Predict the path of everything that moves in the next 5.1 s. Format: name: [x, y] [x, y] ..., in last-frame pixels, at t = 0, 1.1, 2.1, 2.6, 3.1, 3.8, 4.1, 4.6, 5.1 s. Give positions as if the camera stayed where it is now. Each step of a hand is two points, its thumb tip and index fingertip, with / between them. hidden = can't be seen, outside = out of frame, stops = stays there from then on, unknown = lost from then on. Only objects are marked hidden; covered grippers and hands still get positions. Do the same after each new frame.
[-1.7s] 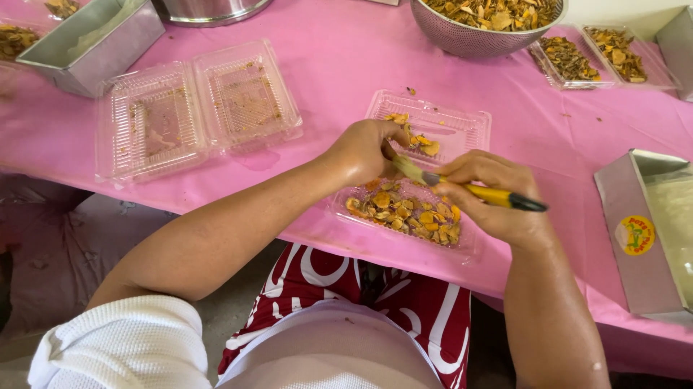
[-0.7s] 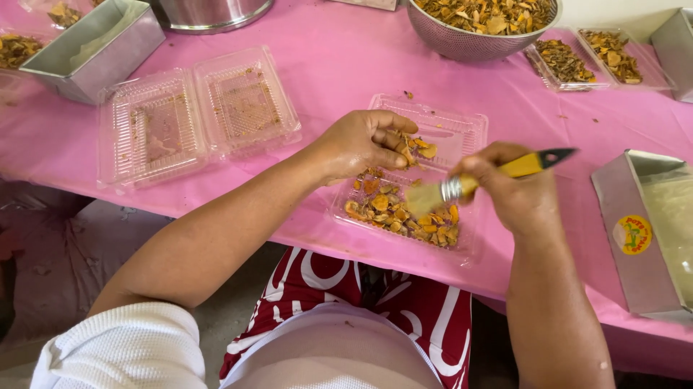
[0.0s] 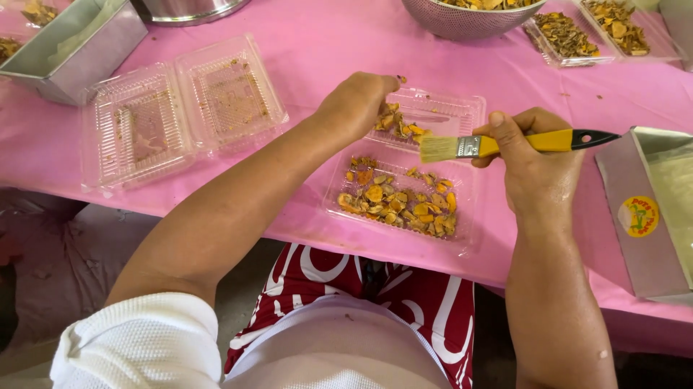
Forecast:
yellow-handled paintbrush: [518, 144] [522, 142] [510, 164] [532, 147] [508, 153] [533, 137] [539, 138] [538, 144] [489, 167]
pinch of dried turmeric slices: hidden hidden hidden hidden hidden hidden hidden [428, 171] [390, 159]
left hand: [380, 107]/[401, 84] [400, 180]/[406, 182] [395, 143]/[399, 137] [392, 146]/[400, 140] [395, 145]/[400, 138] [389, 113]/[411, 106] [426, 196]/[440, 203] [427, 174]/[436, 177] [399, 155]/[403, 151]
right hand: [495, 109]/[499, 136] [502, 110]/[500, 134] [475, 142]/[475, 155] [513, 115]/[506, 135] [483, 141]/[484, 146] [517, 102]/[510, 117] [526, 102]/[519, 121] [527, 111]/[516, 123] [472, 148]/[471, 151]

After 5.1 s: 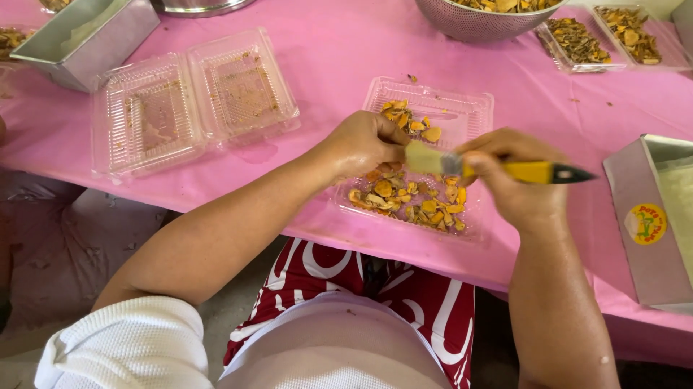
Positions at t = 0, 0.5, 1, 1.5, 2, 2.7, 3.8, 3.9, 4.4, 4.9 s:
yellow-handled paintbrush: [499, 169] [519, 160] [517, 158] [472, 180] [511, 164] [518, 159] [514, 152] [522, 154] [543, 154] [536, 156]
pinch of dried turmeric slices: hidden hidden hidden [403, 143] [404, 119] hidden hidden hidden hidden hidden
left hand: [408, 154]/[412, 151] [390, 105]/[392, 114] [383, 183]/[376, 193] [400, 150]/[409, 142] [401, 122]/[407, 119] [360, 179]/[374, 189] [418, 146]/[417, 142] [421, 137]/[419, 136] [441, 178]/[432, 186] [449, 183]/[429, 193]
right hand: [483, 149]/[482, 153] [490, 125]/[493, 143] [491, 124]/[491, 139] [443, 164]/[452, 171] [476, 139]/[475, 149] [495, 127]/[491, 133] [484, 126]/[489, 139] [499, 120]/[500, 137] [526, 116]/[522, 133] [521, 118]/[519, 140]

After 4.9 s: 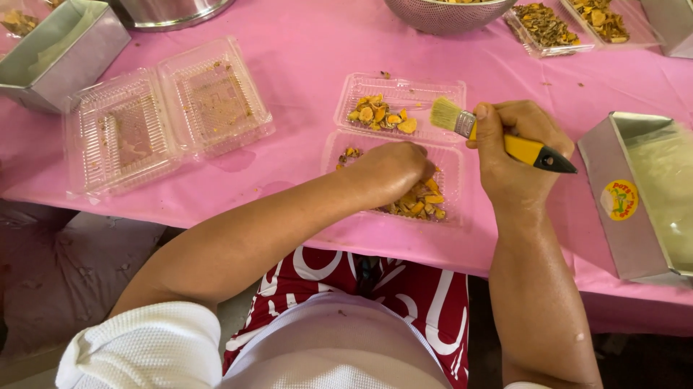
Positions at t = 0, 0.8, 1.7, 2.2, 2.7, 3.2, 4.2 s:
yellow-handled paintbrush: [502, 140] [501, 140] [484, 149] [467, 158] [497, 144] [502, 140] [480, 161]
pinch of dried turmeric slices: hidden hidden [391, 132] [389, 130] [371, 108] hidden hidden
left hand: [426, 174]/[407, 185] [413, 176]/[414, 186] [389, 142]/[391, 130] [386, 142]/[390, 125] [353, 98]/[369, 106] [397, 199]/[399, 198] [389, 151]/[389, 147]
right hand: [485, 104]/[486, 126] [481, 106]/[483, 128] [441, 127]/[444, 141] [444, 133]/[443, 140] [472, 110]/[470, 125] [476, 106]/[471, 122] [438, 138]/[443, 154]

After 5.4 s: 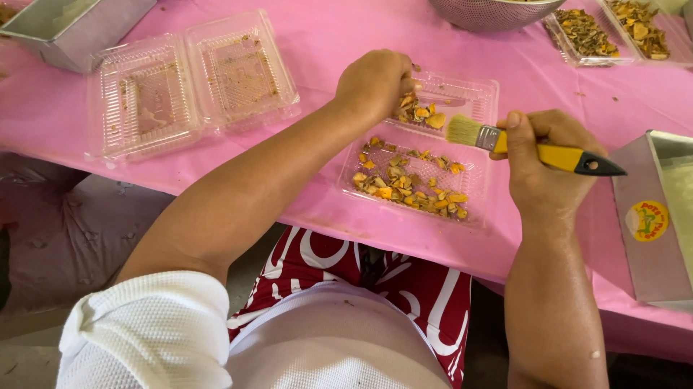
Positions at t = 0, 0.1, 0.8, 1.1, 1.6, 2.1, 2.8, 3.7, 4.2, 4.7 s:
yellow-handled paintbrush: [533, 150] [535, 152] [536, 148] [541, 146] [542, 148] [547, 148] [550, 147] [515, 146] [528, 151] [544, 145]
left hand: [421, 85]/[402, 97] [401, 106]/[404, 116] [456, 147]/[446, 166] [454, 147]/[443, 164] [469, 151]/[450, 166] [467, 157]/[458, 169] [450, 161]/[439, 181] [425, 131]/[425, 125] [415, 96]/[406, 100] [373, 184]/[416, 190]
right hand: [513, 111]/[510, 129] [515, 110]/[512, 130] [517, 108]/[513, 132] [524, 107]/[518, 127] [527, 107]/[518, 124] [532, 105]/[520, 123] [537, 105]/[525, 123] [504, 112]/[495, 126] [508, 114]/[500, 131] [531, 104]/[522, 126]

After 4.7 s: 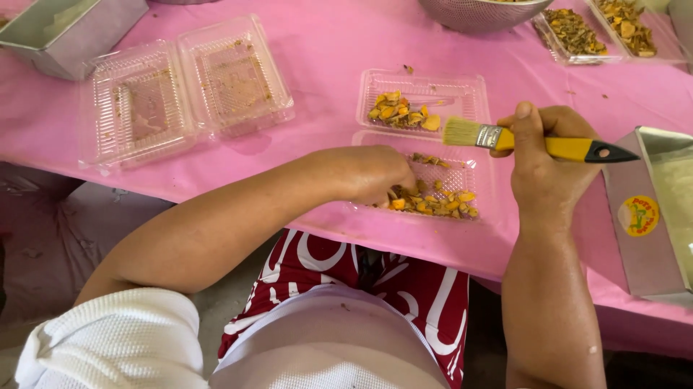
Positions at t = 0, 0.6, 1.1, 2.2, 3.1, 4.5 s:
yellow-handled paintbrush: [538, 144] [536, 144] [536, 144] [522, 148] [547, 84] [571, 87]
pinch of dried turmeric slices: hidden hidden hidden [421, 152] [432, 125] [406, 99]
left hand: [370, 186]/[413, 190] [401, 195]/[417, 212] [398, 199]/[404, 208] [421, 167]/[425, 156] [433, 136]/[437, 123] [406, 100]/[420, 87]
right hand: [524, 104]/[516, 125] [520, 105]/[510, 126] [521, 105]/[511, 127] [515, 116]/[506, 137] [526, 78]/[524, 86] [551, 66]/[542, 79]

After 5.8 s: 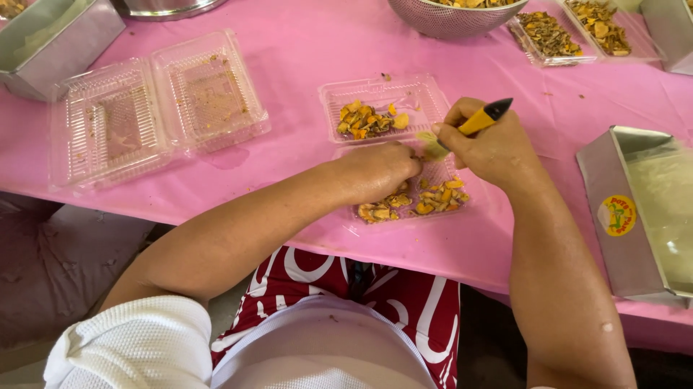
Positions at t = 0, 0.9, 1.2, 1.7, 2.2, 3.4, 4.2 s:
yellow-handled paintbrush: [469, 126] [466, 146] [465, 144] [464, 147] [461, 147] [451, 159] [484, 144]
left hand: [404, 183]/[407, 181] [389, 170]/[400, 171] [408, 179]/[415, 179] [403, 183]/[417, 186] [394, 215]/[422, 205] [377, 147]/[376, 133] [382, 136]/[374, 110]
right hand: [445, 128]/[447, 132] [436, 160]/[430, 156] [434, 158]/[427, 152] [435, 159]/[426, 152] [431, 159]/[423, 152] [403, 161]/[398, 151] [410, 145]/[407, 134]

